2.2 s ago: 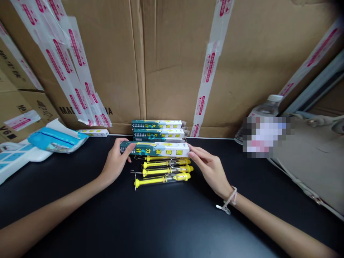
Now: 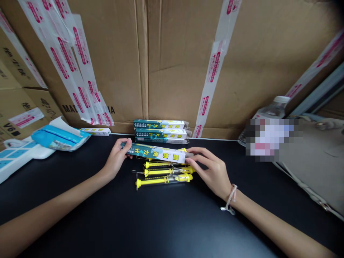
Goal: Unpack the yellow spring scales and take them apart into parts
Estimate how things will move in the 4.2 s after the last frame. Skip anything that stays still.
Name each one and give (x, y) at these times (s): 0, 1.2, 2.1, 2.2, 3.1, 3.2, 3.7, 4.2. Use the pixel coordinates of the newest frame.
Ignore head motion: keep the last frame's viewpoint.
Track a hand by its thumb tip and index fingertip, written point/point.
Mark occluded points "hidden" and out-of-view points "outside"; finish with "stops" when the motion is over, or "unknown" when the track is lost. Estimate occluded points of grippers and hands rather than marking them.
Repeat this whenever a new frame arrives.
green and white scale box: (155, 153) (155, 152) (156, 147) (151, 144) (140, 137) (143, 137) (149, 144) (157, 144)
yellow spring scale: hidden hidden (193, 147) (192, 143) (184, 146) (178, 150) (169, 151) (165, 150)
left hand: (134, 139)/(131, 143) (134, 138)/(132, 143) (135, 140)/(132, 142) (131, 137)/(128, 140) (121, 133)/(117, 138) (124, 134)/(121, 138) (135, 141)/(130, 136) (140, 148)/(134, 140)
right hand: (189, 159)/(187, 164) (189, 158)/(187, 156) (198, 148)/(196, 146) (204, 143)/(200, 142) (203, 144)/(200, 142) (197, 147)/(194, 145) (187, 156)/(183, 153) (188, 155)/(183, 145)

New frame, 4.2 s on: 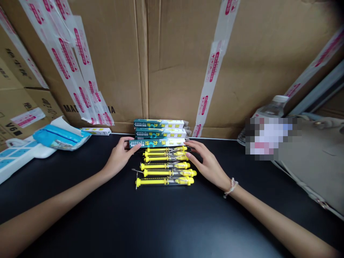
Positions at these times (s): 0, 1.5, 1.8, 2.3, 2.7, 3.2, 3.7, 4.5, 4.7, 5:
green and white scale box: (159, 123) (159, 123) (159, 123) (159, 123) (158, 123) (154, 123) (158, 138) (157, 136) stops
stack of green and white boxes: (160, 133) (160, 133) (160, 133) (160, 133) (160, 133) (160, 133) (160, 133) (158, 128) (158, 128) (153, 127)
left hand: (140, 147)/(134, 139) (139, 145)/(137, 142) (138, 142)/(135, 137) (141, 142)/(135, 141) (143, 145)/(135, 140) (140, 144)/(134, 139) (138, 146)/(135, 129) (139, 142)/(133, 128) (140, 142)/(134, 128) (136, 140)/(130, 127)
right hand: (187, 154)/(183, 144) (187, 145)/(186, 138) (185, 146)/(184, 143) (185, 143)/(184, 140) (178, 121)/(174, 116) (174, 126)/(172, 123) (176, 141)/(172, 133) (174, 143)/(177, 128) (173, 143)/(180, 126) (172, 143)/(175, 127)

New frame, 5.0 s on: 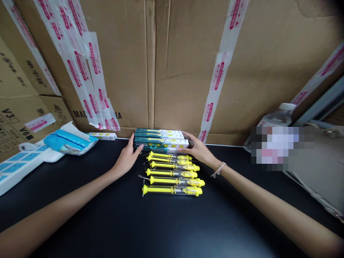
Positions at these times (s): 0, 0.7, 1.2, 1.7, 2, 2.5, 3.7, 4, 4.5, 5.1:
green and white scale box: (161, 150) (154, 149) stops
green and white scale box: (161, 142) (154, 141) (153, 141) stops
stack of green and white boxes: (160, 133) (154, 133) stops
left hand: (142, 145)/(136, 132) (137, 143)/(130, 133) (134, 147)/(129, 131) (131, 147)/(127, 132) (131, 147)/(126, 132) (132, 147)/(125, 133) unknown
right hand: (178, 149)/(180, 133) (171, 148)/(175, 133) (171, 149)/(174, 133) (172, 149)/(173, 133) (173, 149)/(175, 133) (173, 149)/(174, 135) (194, 153)/(189, 148) (204, 157)/(199, 155) (190, 196)/(186, 181) (185, 198)/(181, 171)

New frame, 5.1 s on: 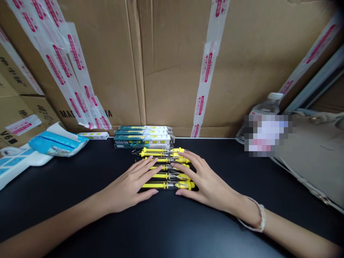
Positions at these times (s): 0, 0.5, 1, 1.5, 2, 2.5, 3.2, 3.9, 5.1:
yellow spring scale: (166, 186) (166, 186) (165, 186) (198, 184) (180, 186) (179, 193) (172, 192) (172, 192) (203, 190)
yellow spring scale: (168, 176) (169, 177) (167, 177) (193, 175) (180, 175) (181, 182) (172, 183) (172, 183) (198, 181)
yellow spring scale: (166, 168) (165, 168) (165, 168) (185, 167) (177, 167) (181, 164) (180, 164) (179, 165) (170, 166)
yellow spring scale: (168, 160) (168, 160) (168, 160) (168, 160) (180, 158) (178, 159) (176, 159) (175, 159) (167, 160)
yellow spring scale: (162, 154) (162, 154) (162, 154) (162, 154) (160, 154) (162, 152) (164, 155) (163, 155) (149, 158)
yellow spring scale: (163, 150) (163, 150) (163, 150) (163, 150) (163, 150) (163, 149) (164, 150) (162, 151) (150, 153)
left hand: (155, 191)/(162, 169) (155, 192)/(164, 170) (154, 191)/(162, 166) (152, 179)/(160, 162) (174, 166)/(183, 157) (174, 172)/(183, 156) (169, 170)/(169, 159) (154, 171)/(149, 163) (165, 172)/(175, 157)
right hand: (178, 193)/(173, 166) (178, 192)/(170, 171) (183, 188)/(170, 171) (216, 177)/(199, 163) (200, 186)/(187, 168) (206, 191)/(186, 182) (187, 195)/(173, 178) (187, 195)/(173, 179) (217, 191)/(203, 174)

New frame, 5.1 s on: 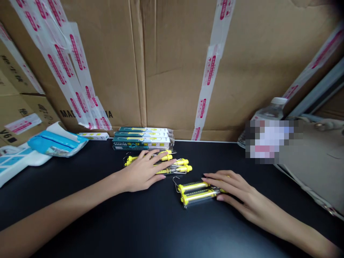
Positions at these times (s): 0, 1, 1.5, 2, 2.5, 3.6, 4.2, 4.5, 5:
yellow spring scale: (203, 195) (173, 190) (182, 163) (182, 163) (171, 182) (162, 184) stops
yellow spring scale: (198, 186) (170, 180) (181, 156) (181, 156) (185, 157) stops
yellow spring scale: (169, 170) (134, 168) (131, 167) stops
yellow spring scale: (167, 163) (137, 162) stops
yellow spring scale: (148, 161) (125, 155) stops
yellow spring scale: (149, 156) (128, 152) stops
left hand: (164, 176)/(175, 161) (143, 175)/(154, 157) (144, 173)/(152, 156) (156, 182)/(165, 166) (168, 184)/(164, 174) (158, 186)/(159, 178) (158, 186)/(161, 176) (158, 184)/(160, 176) (155, 184)/(159, 178)
right hand: (217, 197)/(203, 179) (188, 193)/(176, 180) (194, 167)/(186, 159) (191, 169)/(189, 162) (183, 189)/(183, 172) (188, 182)/(193, 189) (186, 180)/(194, 189) (186, 182)/(187, 180) (184, 183)/(191, 188)

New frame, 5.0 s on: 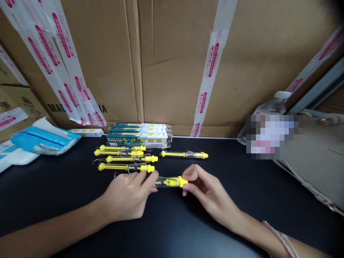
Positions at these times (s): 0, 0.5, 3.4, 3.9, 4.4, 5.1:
yellow spring scale: (157, 183) (158, 182) (157, 176) (156, 176) (157, 179) (157, 180)

